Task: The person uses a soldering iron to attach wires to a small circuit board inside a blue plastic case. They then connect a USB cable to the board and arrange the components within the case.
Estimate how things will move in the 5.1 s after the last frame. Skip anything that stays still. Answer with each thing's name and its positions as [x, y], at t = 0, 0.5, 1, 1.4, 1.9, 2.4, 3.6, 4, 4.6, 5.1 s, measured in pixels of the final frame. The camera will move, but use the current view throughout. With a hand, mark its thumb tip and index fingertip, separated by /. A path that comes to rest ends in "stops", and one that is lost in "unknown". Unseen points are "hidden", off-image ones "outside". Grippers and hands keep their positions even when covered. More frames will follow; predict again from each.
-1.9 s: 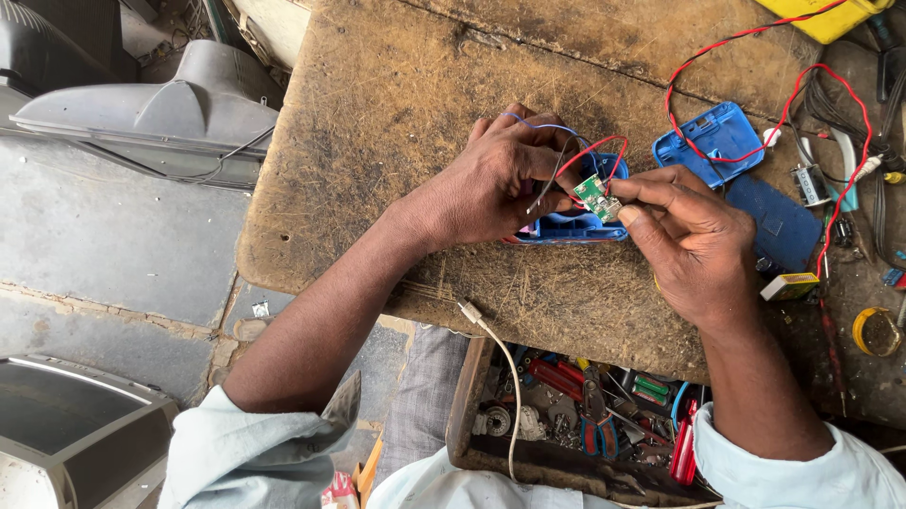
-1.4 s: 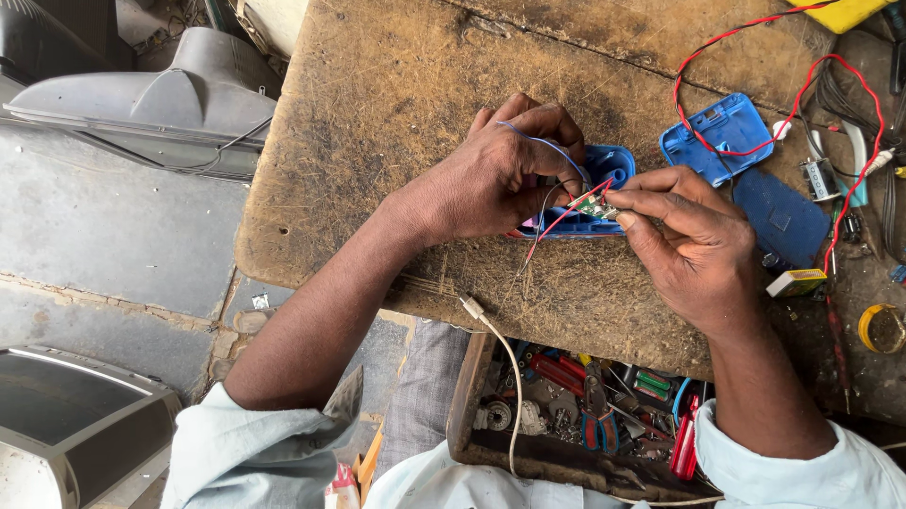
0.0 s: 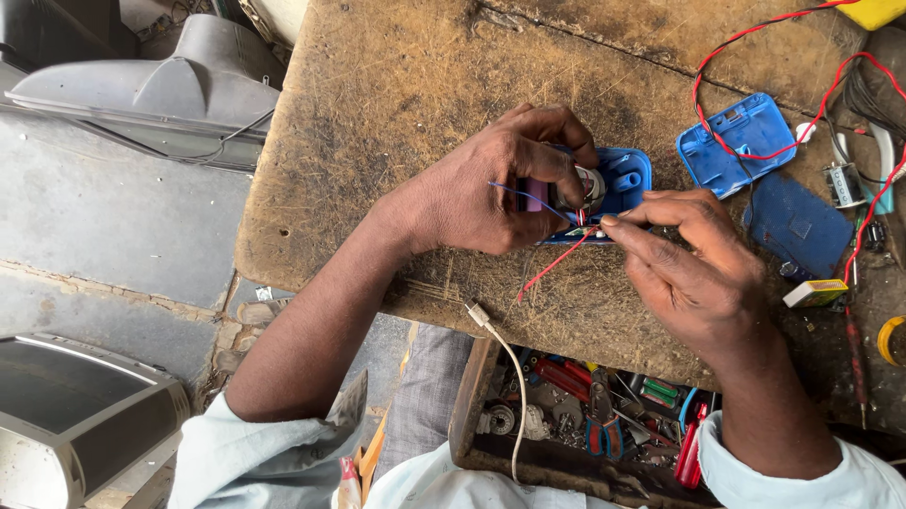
small green circuit board with wires: [586, 230] [592, 222] [580, 234] [593, 225] [618, 224] [629, 209] [609, 226] [608, 222] [604, 225] [616, 213]
left hand: [549, 230]/[576, 211] [552, 226]/[587, 205] [545, 221]/[581, 202] [552, 232]/[576, 214] [553, 233]/[569, 217] [549, 231]/[565, 215] [559, 220]/[591, 198] [567, 210]/[583, 191] [554, 211]/[563, 201] [564, 209]/[573, 204]
right hand: [626, 239]/[609, 218] [636, 238]/[625, 213] [616, 250]/[602, 227] [632, 236]/[616, 209] [630, 240]/[628, 214] [623, 233]/[640, 207] [623, 237]/[625, 213] [621, 230]/[633, 208] [617, 234]/[632, 209] [630, 222]/[647, 186]

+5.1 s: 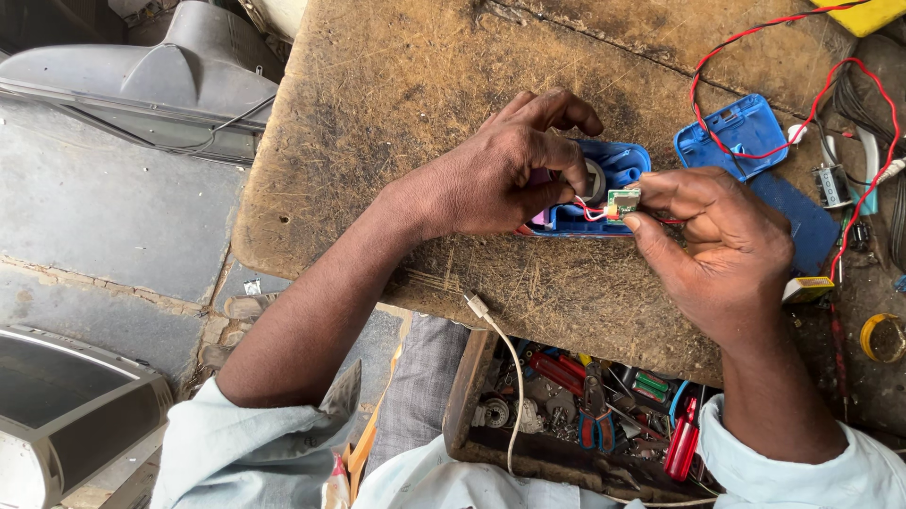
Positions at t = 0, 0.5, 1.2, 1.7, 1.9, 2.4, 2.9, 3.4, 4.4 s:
small green circuit board with wires: [621, 205] [649, 195] [644, 208] [642, 204] [638, 186] [625, 199] [629, 193] [614, 204] [600, 214]
blue plastic case with speaker and battery: [586, 189] [586, 194] [579, 195] [580, 196] [582, 197] [578, 196] [576, 197] [580, 198] [607, 192]
left hand: [570, 201]/[579, 195] [568, 196]/[599, 172] [562, 193]/[596, 171] [565, 190]/[595, 169] [565, 187]/[598, 155] [582, 213]/[606, 178] [556, 177]/[581, 167] [583, 199]/[560, 181] [582, 273]/[587, 167]
right hand: [635, 214]/[653, 178] [658, 210]/[674, 156] [704, 225]/[654, 184] [661, 218]/[672, 188] [658, 203]/[678, 194] [619, 228]/[673, 165] [657, 210]/[668, 187] [640, 228]/[648, 200] [632, 232]/[633, 203]

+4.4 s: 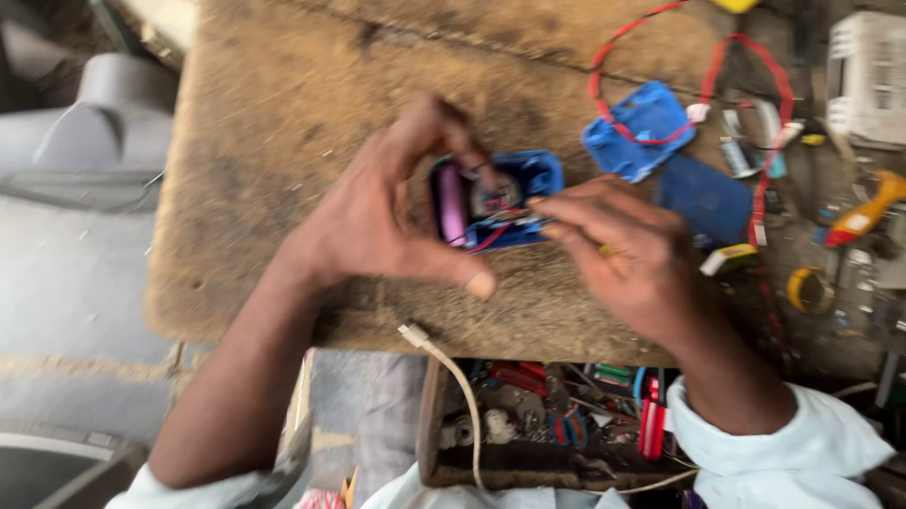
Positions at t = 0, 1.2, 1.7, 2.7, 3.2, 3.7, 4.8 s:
blue and red plastic case cover: [637, 130] [637, 130] [637, 130] [637, 130] [658, 140] [671, 163] [639, 159]
left hand: [489, 283]/[476, 179] [480, 227]/[490, 207] [490, 242]/[497, 216] [475, 247]/[506, 208] [474, 251]/[500, 207] [475, 245]/[495, 203] [477, 235]/[498, 204]
right hand: [547, 229]/[538, 203] [640, 176]/[647, 169] [617, 194]/[624, 171] [613, 202]/[636, 175] [715, 158]/[716, 156] [745, 86]/[719, 87] [613, 94]/[617, 83]

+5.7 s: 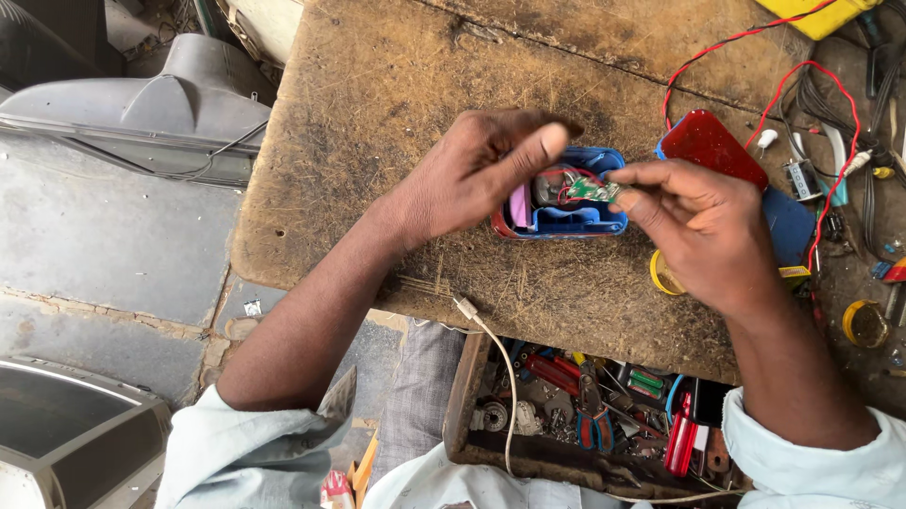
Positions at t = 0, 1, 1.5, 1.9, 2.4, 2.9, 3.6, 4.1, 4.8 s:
small green circuit board with wires: [592, 189] [604, 193] [599, 187] [586, 198] [581, 196] [574, 200] [572, 229] [567, 238] [572, 233]
left hand: [556, 151]/[567, 140] [568, 206]/[597, 134] [565, 198]/[591, 145] [560, 212]/[589, 144] [554, 213]/[582, 125] [552, 211]/[584, 131] [538, 207]/[569, 171] [537, 208]/[580, 167] [542, 216]/[569, 185]
right hand: [622, 200]/[613, 176] [627, 196]/[620, 174] [628, 194]/[622, 171] [609, 210]/[607, 188] [602, 211]/[602, 189] [596, 215]/[594, 192] [592, 238]/[587, 215] [594, 245]/[586, 223] [596, 238]/[590, 216]

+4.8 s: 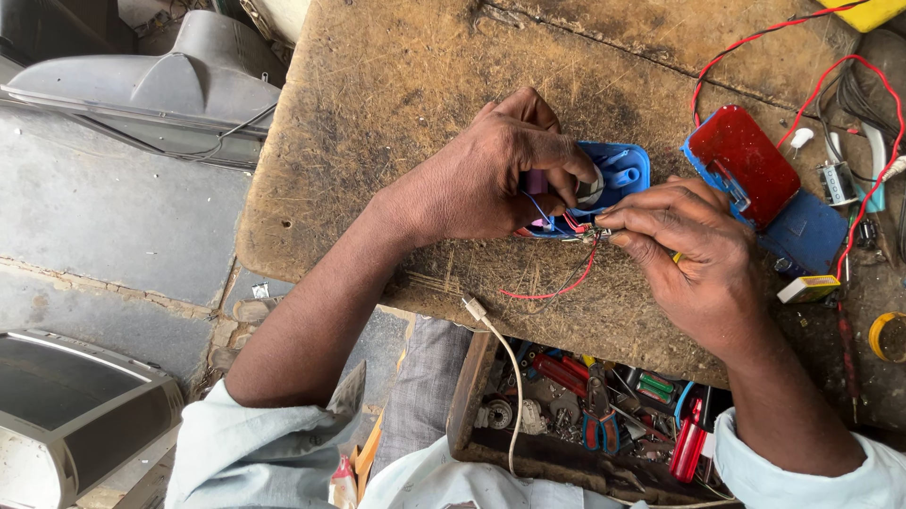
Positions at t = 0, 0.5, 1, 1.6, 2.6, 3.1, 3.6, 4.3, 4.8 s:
blue plastic case with speaker and battery: [586, 191] [585, 189] [585, 190] [582, 196] [638, 197] [635, 211] [631, 225] [600, 213] [602, 210]
left hand: [558, 214]/[588, 182] [539, 214]/[583, 179] [546, 219]/[591, 173] [530, 199]/[596, 151] [610, 184]/[579, 176] [608, 190]/[625, 134] [625, 188]/[651, 154] [586, 184]/[596, 175] [575, 205]/[589, 194]
right hand: [613, 239]/[609, 216] [620, 233]/[611, 212] [632, 236]/[610, 220] [632, 244]/[608, 228] [629, 252]/[614, 231] [630, 259]/[609, 237] [616, 261]/[607, 239] [611, 252]/[612, 234] [610, 254]/[606, 233]

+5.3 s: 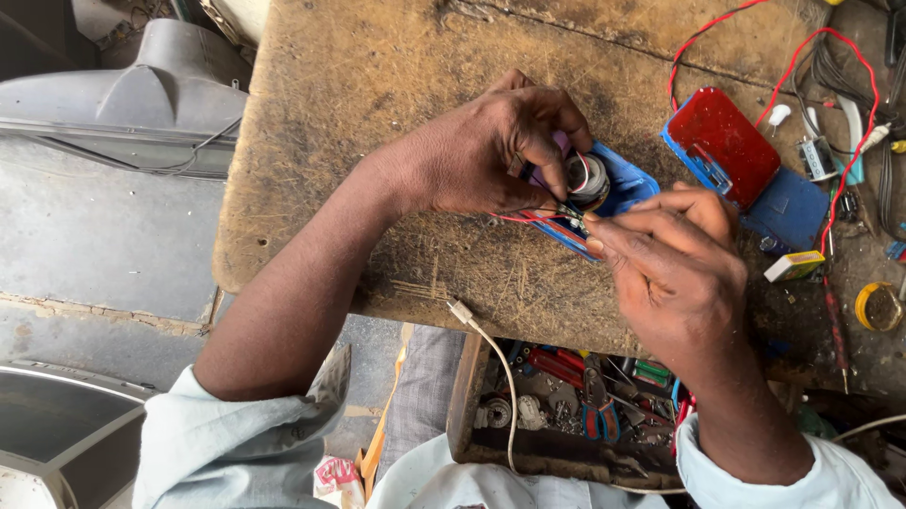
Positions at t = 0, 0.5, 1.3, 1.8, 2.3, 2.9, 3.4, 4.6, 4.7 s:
left hand: [544, 221]/[559, 204] [548, 212]/[562, 199] [544, 217]/[563, 203] [559, 213]/[556, 197] [559, 207]/[550, 184] [549, 202]/[574, 65] [543, 203]/[569, 68] stops
right hand: [602, 244]/[592, 220] [635, 231]/[598, 216] [632, 238]/[604, 223] [619, 241]/[599, 228] [626, 244]/[592, 223] [638, 206]/[632, 160] [609, 207]/[587, 166] [628, 206]/[574, 164] [629, 207]/[573, 170]

